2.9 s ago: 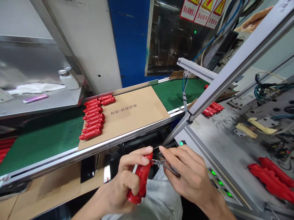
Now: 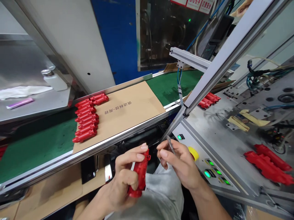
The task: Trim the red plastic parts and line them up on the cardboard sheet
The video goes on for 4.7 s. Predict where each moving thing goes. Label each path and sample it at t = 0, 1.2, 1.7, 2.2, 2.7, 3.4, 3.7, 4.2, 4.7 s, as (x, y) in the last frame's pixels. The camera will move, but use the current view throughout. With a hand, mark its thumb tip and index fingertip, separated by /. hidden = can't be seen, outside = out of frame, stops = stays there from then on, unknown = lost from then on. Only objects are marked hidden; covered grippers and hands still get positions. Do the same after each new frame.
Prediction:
red plastic part: (139, 173) (141, 185) (142, 199) (147, 195) (146, 192) (152, 189) (152, 189) (150, 186) (153, 184)
small metal cutting nippers: (171, 147) (156, 198) (179, 197) (161, 185) (161, 185) (163, 185) (163, 183) (178, 174) (170, 180)
left hand: (145, 180)/(135, 185) (145, 193)/(142, 190) (146, 206)/(152, 195) (151, 189)/(159, 173) (148, 184)/(156, 172) (153, 186)/(163, 173) (152, 187)/(164, 176) (152, 186)/(161, 173) (154, 187)/(160, 167)
right hand: (161, 150)/(159, 150) (157, 196)/(149, 188) (169, 196)/(165, 191) (148, 193)/(147, 191) (150, 187)/(149, 193) (164, 180)/(157, 168) (164, 178)/(157, 167) (169, 170)/(164, 165) (170, 176)/(164, 164)

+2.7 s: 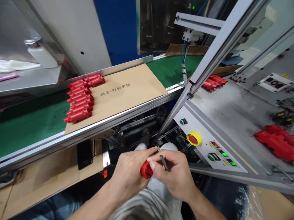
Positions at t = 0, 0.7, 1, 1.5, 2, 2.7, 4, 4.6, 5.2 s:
red plastic part: (147, 170) (153, 167) (153, 167) (150, 165) (154, 161) (156, 163) (157, 165) stops
small metal cutting nippers: (164, 162) (166, 161) (166, 160) (183, 152) (173, 157) (168, 157) (168, 156) (168, 155) (172, 158)
left hand: (149, 163)/(158, 150) (154, 165)/(166, 151) (153, 166)/(167, 154) (152, 165)/(163, 152) (155, 165)/(162, 143) (161, 167)/(166, 145) (163, 170)/(168, 149) (161, 169)/(166, 146) (158, 170)/(168, 145)
right hand: (151, 163)/(150, 170) (166, 158)/(160, 144) (166, 156)/(159, 143) (172, 149)/(166, 143) (173, 154)/(167, 141) (172, 155)/(165, 141) (175, 154)/(168, 142) (172, 153)/(166, 142) (171, 156)/(163, 144)

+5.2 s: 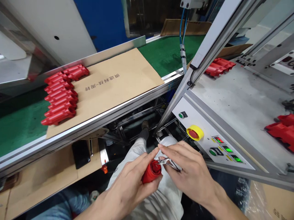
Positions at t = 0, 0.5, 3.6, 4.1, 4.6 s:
red plastic part: hidden hidden hidden (147, 90) (168, 147)
small metal cutting nippers: (169, 163) (167, 164) hidden (191, 135) (191, 144)

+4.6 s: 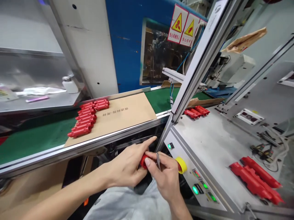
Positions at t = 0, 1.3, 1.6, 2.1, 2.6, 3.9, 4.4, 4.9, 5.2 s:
red plastic part: (145, 161) (124, 147) (130, 153) (129, 148) (125, 158) (125, 163) (125, 163) (125, 160) (126, 161)
small metal cutting nippers: (158, 161) (140, 161) (146, 154) (154, 176) (146, 165) (141, 160) (141, 160) (142, 160) (144, 161)
left hand: (144, 165)/(157, 138) (131, 149)/(138, 133) (130, 153)/(139, 138) (131, 153)/(125, 150) (129, 160)/(120, 169) (129, 162)/(115, 175) (128, 162)/(114, 175) (129, 162)/(118, 169) (129, 163)/(118, 169)
right hand: (147, 159)/(143, 154) (133, 155)/(129, 159) (137, 151)/(136, 158) (147, 175)/(150, 166) (149, 164)/(147, 149) (142, 161)/(142, 146) (143, 160)/(142, 146) (145, 160)/(143, 147) (145, 160)/(141, 149)

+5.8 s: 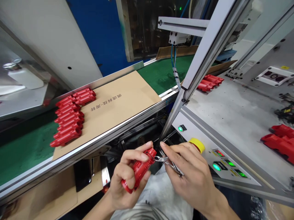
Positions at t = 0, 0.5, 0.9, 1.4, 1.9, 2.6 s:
red plastic part: (139, 169) (141, 172) (143, 172) (141, 168) (136, 166) (139, 179)
small metal cutting nippers: (168, 163) (167, 163) (166, 161) (178, 149) (170, 161) (166, 166)
left hand: (145, 169)/(133, 184) (146, 171)/(135, 193) (146, 171)/(136, 192) (146, 171)/(135, 178) (140, 168)/(128, 169) (145, 176)/(131, 189)
right hand: (169, 158)/(161, 144) (171, 159)/(162, 147) (171, 158)/(163, 148) (172, 149)/(167, 142) (169, 157)/(160, 147) (170, 160)/(160, 150)

